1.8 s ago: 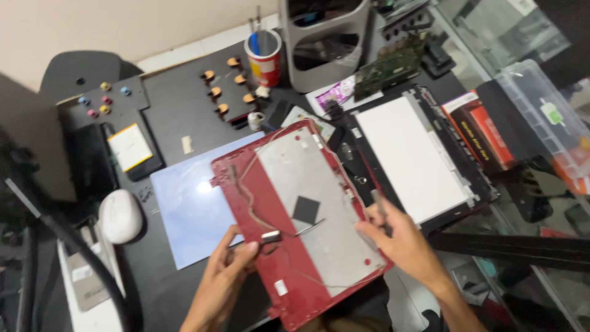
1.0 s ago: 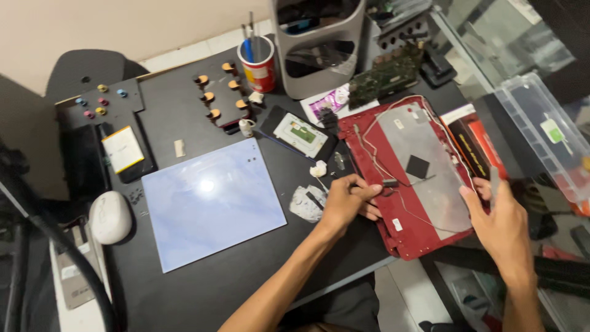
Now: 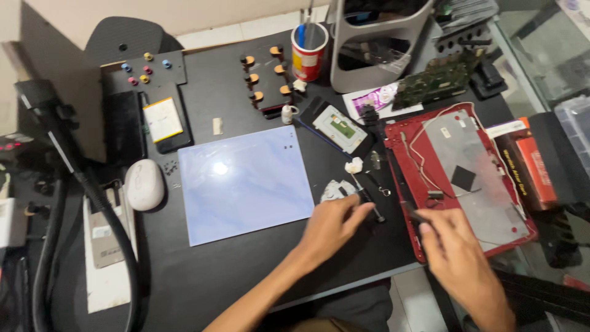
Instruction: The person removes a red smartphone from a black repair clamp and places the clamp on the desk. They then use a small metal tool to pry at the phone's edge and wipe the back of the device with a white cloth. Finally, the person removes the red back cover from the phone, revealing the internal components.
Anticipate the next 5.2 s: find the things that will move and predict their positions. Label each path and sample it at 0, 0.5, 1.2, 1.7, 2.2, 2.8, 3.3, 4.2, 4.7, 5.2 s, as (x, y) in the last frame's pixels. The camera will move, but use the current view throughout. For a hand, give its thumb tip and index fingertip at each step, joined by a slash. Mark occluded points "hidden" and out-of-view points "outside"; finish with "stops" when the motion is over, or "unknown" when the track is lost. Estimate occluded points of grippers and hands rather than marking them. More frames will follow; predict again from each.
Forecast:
metal tweezers: (418, 218) (327, 205) (329, 227) stops
small white glue bottle: (289, 113) (289, 113) (289, 113) (238, 106) (225, 108) (220, 108) stops
red smartphone: (267, 80) (267, 80) (267, 80) (267, 80) (267, 80) (271, 80) (272, 83) (221, 200) (195, 195) (197, 196)
black and copper screw clamp: (257, 96) (257, 96) (257, 96) hidden hidden (261, 101) (261, 101) (226, 231) (215, 234) (202, 237)
black and copper screw clamp: (280, 70) (280, 70) (280, 70) (280, 70) (280, 70) hidden hidden (245, 183) (223, 180) (225, 180)
black and copper screw clamp: (276, 51) (276, 51) (276, 51) (276, 51) (276, 51) (280, 54) (282, 58) (224, 164) (197, 162) (200, 163)
black and copper screw clamp: (248, 61) (248, 61) (248, 61) (248, 61) (248, 61) (252, 67) (253, 68) (196, 187) (176, 196) (180, 194)
black and copper screw clamp: (253, 78) (253, 78) (253, 78) hidden hidden (256, 84) (257, 85) (211, 211) (194, 217) (197, 216)
left hand: (369, 206)/(351, 217) (240, 208)/(232, 198) (247, 223)/(247, 199) (252, 223)/(248, 198) (252, 222)/(249, 197) (255, 222)/(250, 197) (256, 226)/(251, 198) (218, 205)/(241, 189) (209, 207)/(223, 188) (213, 203)/(229, 193)
right hand: (424, 228)/(420, 213) (327, 218)/(328, 199) (278, 132)/(289, 106) (223, 109)/(225, 85) (218, 110)/(224, 81) (256, 117)/(280, 73) (261, 113)/(276, 75) (222, 247)/(240, 211) (197, 238)/(208, 226) (205, 259)/(206, 219)

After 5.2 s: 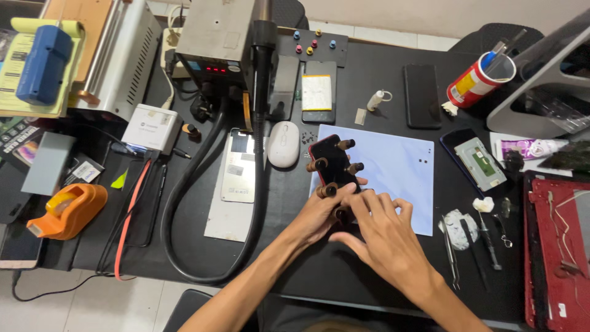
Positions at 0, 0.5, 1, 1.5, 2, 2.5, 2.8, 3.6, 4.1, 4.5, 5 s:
red smartphone: (334, 173) (339, 173) (340, 172) (341, 172) (341, 171) (339, 173) (339, 174) (349, 178) (349, 181) (348, 190) (346, 187)
black and copper screw clamp: (343, 215) (346, 219) (345, 220) (347, 220) (349, 219) (347, 219) (346, 222) hidden hidden (409, 125) (406, 125)
black and copper screw clamp: hidden (369, 196) (370, 196) (371, 196) (371, 195) (370, 197) (371, 199) (373, 206) (374, 210) (373, 208) (375, 204)
black and copper screw clamp: (355, 168) (360, 171) (360, 172) (361, 171) (361, 171) (359, 172) (360, 175) (369, 183) stops
black and copper screw clamp: (346, 144) (353, 147) (353, 147) (353, 147) (354, 148) (351, 148) (353, 151) (365, 157) (368, 157) (362, 155) (359, 158)
black and copper screw clamp: (317, 165) (322, 169) (322, 169) (321, 169) (321, 170) (320, 170) (322, 171) (331, 172) (331, 167) (326, 169) (324, 182)
black and copper screw clamp: (326, 191) (332, 196) (332, 196) (333, 196) (333, 196) (332, 196) (332, 197) (338, 200) (335, 194) (333, 195) (334, 207)
left hand: (350, 186)/(362, 183) (354, 193)/(363, 186) (356, 190)/(365, 183) (353, 192)/(359, 181) (355, 191)/(362, 180) (354, 191)/(362, 184) (354, 192)/(362, 186) (359, 198)/(370, 201) (358, 195)/(366, 182) (363, 203)/(368, 182) (364, 211)/(366, 181)
right hand: (337, 236)/(349, 199) (344, 229)/(346, 209) (342, 236)/(345, 213) (344, 233)/(346, 216) (345, 233)/(355, 213) (344, 231)/(350, 211) (346, 231)/(347, 218) (356, 234)/(352, 223) (355, 247)/(356, 235) (412, 123)/(416, 115) (399, 176)/(407, 181)

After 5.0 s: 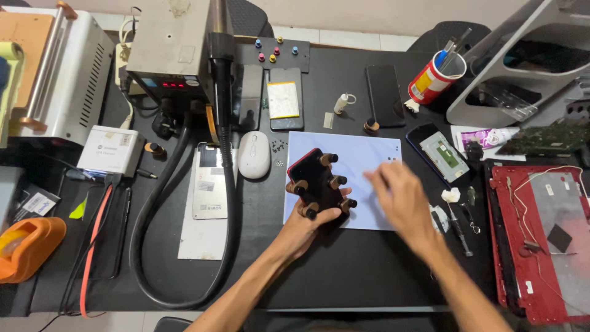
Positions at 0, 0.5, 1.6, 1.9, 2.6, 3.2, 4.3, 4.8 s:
red smartphone: (318, 190) (328, 202) (336, 205) (332, 199) (331, 205) (326, 195) (346, 209) (344, 207)
black and copper screw clamp: (348, 204) (357, 216) (361, 220) (362, 220) (381, 109) (360, 106) stops
black and copper screw clamp: (337, 182) (349, 197) (358, 203) (357, 201) (351, 201) (345, 194) (364, 221) (360, 219)
black and copper screw clamp: (328, 160) (345, 179) (357, 186) (351, 181) (349, 175) (346, 168) (368, 197) (366, 195)
black and copper screw clamp: (297, 187) (313, 219) (320, 222) (315, 216) (313, 188) (311, 180) (332, 213) (329, 212)
black and copper screw clamp: (308, 211) (321, 235) (327, 239) (324, 236) (315, 217) (312, 208) (327, 239) (325, 238)
left hand: (338, 212)/(338, 182) (347, 226)/(347, 213) (352, 231)/(351, 222) (351, 228)/(352, 208) (343, 216)/(347, 205) (337, 208)/(341, 200) (350, 237)/(355, 228) (346, 236)/(356, 224)
right hand: (368, 174)/(376, 178) (363, 219)/(370, 218) (363, 231)/(370, 212) (359, 234)/(368, 211) (378, 114)/(389, 106) (364, 107)/(376, 104) (370, 230)/(382, 217) (368, 231)/(380, 219)

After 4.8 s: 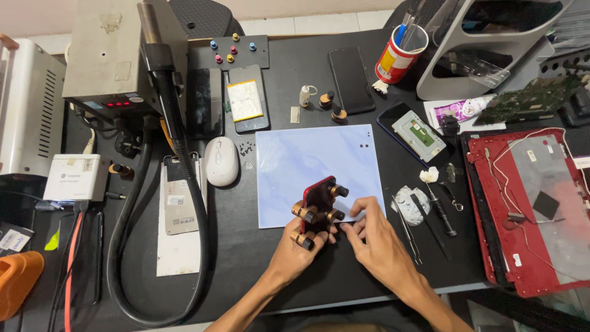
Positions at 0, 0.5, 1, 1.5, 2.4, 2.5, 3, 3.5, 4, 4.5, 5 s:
red smartphone: (318, 207) (323, 209) (320, 207) (321, 209) (313, 215) (312, 214) (309, 211) (308, 209) (323, 219) (327, 225) (326, 227)
black and copper screw clamp: (336, 216) (338, 218) (336, 216) (336, 217) (334, 215) (333, 212) (384, 110) (380, 96) stops
black and copper screw clamp: (338, 191) (342, 195) (340, 193) (340, 194) (332, 186) (331, 184) (328, 181) (327, 178) (343, 192) (349, 201) (350, 202)
black and copper screw clamp: (303, 213) (310, 218) (307, 215) (307, 216) (296, 197) (294, 194) (291, 190) (290, 189) (308, 203) (313, 213) (312, 211)
black and copper screw clamp: (302, 240) (306, 244) (304, 241) (304, 242) (298, 226) (296, 224) (293, 221) (292, 219) (307, 234) (310, 242) (309, 241)
left hand: (323, 235)/(331, 222) (325, 236)/(332, 223) (325, 235)/(332, 225) (325, 235)/(331, 225) (322, 229)/(322, 204) (319, 228)/(321, 204) (316, 225)/(319, 202) (315, 223)/(316, 202) (328, 235)/(330, 213) (331, 242)/(335, 221) (333, 242)/(334, 220)
right hand: (341, 228)/(354, 214) (346, 224)/(352, 216) (345, 223)/(349, 216) (345, 226)/(353, 215) (339, 222)/(336, 209) (339, 222)/(335, 208) (390, 109)/(391, 101) (387, 99)/(385, 86) (354, 188)/(355, 194) (353, 219)/(367, 188) (357, 211)/(357, 196)

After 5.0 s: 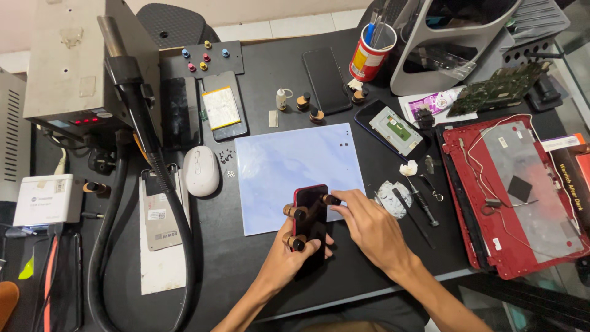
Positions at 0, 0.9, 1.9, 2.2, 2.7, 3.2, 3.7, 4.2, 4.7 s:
red smartphone: (310, 227) (304, 224) (298, 223) (298, 224) (300, 230) (306, 224) (291, 218) (288, 211) (288, 216)
black and copper screw clamp: (330, 200) (375, 84) (372, 89) stops
black and copper screw clamp: (294, 212) (291, 199) (291, 196) (288, 196) (290, 197) (300, 95) (295, 80) stops
black and copper screw clamp: (294, 243) (287, 230) (283, 226) (286, 227) (287, 227) (291, 229) (276, 222) (271, 219) (277, 221)
left hand: (317, 241)/(317, 219) (308, 240)/(288, 181) (304, 239)/(290, 181) (304, 239)/(289, 178) (305, 240)/(292, 182) (309, 242)/(309, 192) (294, 242)/(294, 184) (297, 235)/(288, 184) (296, 239)/(292, 190)
right hand: (337, 209)/(337, 194) (385, 85)/(385, 82) (288, 219)/(295, 182) (304, 211)/(288, 190) (293, 209)/(295, 190) (299, 97)/(304, 93) (290, 68)/(296, 61) (270, 206)/(285, 212) (278, 240)/(292, 208)

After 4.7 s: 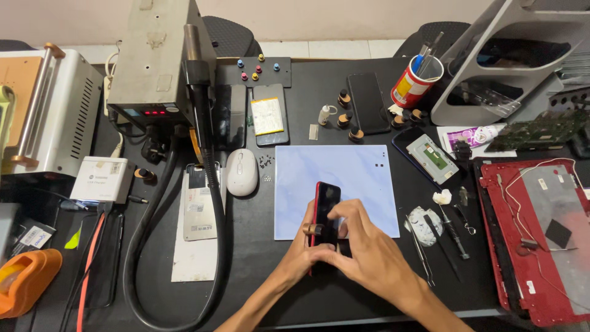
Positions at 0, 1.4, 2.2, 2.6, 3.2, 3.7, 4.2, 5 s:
red smartphone: (324, 226) (329, 220) (316, 219) (297, 208) (294, 206) (302, 229) (329, 268) (332, 270)
black and copper screw clamp: (313, 229) (303, 227) (329, 158) (339, 133) stops
small metal razor blade: (313, 132) (313, 132) (313, 132) (308, 129) (301, 130) (362, 205) (363, 235) (366, 248)
left hand: (331, 250)/(330, 201) (329, 250)/(323, 196) (323, 227)/(321, 199) (305, 213)/(300, 197) (291, 207)/(292, 187) (291, 210)/(331, 200) (339, 245)/(349, 222) (340, 248)/(353, 233)
right hand: (318, 246)/(333, 219) (310, 233)/(313, 221) (314, 148)/(316, 140) (298, 142)/(300, 138) (302, 134)/(303, 122) (362, 211)/(358, 205) (368, 245)/(362, 237) (371, 259)/(367, 249)

